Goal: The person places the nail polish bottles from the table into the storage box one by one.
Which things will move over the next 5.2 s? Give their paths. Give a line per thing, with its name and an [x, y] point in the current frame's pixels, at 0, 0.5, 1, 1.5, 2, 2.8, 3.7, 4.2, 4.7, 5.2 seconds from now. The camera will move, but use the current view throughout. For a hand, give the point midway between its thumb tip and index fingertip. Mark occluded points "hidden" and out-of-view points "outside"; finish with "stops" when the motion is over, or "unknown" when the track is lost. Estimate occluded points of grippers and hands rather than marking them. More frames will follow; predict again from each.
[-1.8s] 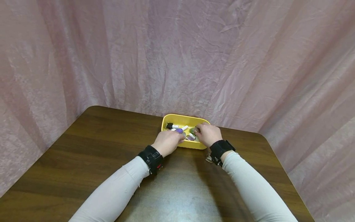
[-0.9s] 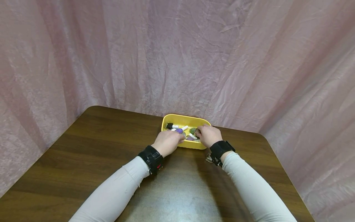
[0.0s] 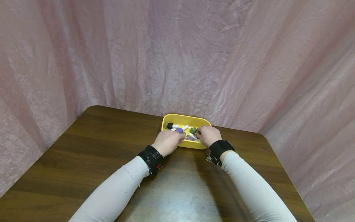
right hand: [196, 136] [195, 136] [194, 134] [194, 130] [195, 131] [199, 135] [207, 144] [209, 148] [210, 152] [209, 155]

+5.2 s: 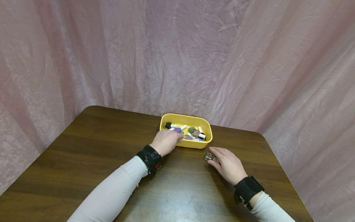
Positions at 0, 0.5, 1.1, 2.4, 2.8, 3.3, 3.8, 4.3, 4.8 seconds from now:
clear glass nail polish bottle: [210, 157] [210, 157] [209, 157] [209, 157] [208, 156] [207, 154] [205, 152] [203, 147] [201, 141]
right hand: [207, 154] [207, 155] [207, 155] [206, 156] [206, 155] [204, 153] [202, 152] [201, 147] [198, 141]

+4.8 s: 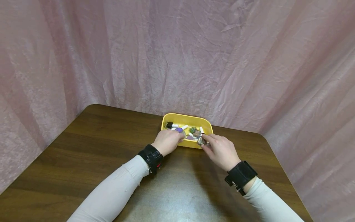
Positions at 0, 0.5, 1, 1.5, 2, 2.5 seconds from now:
clear glass nail polish bottle: [202, 141] [200, 135] [197, 131] [194, 129] [190, 131] [189, 133]
right hand: [200, 141] [198, 135] [195, 131] [191, 131] [188, 134] [187, 135]

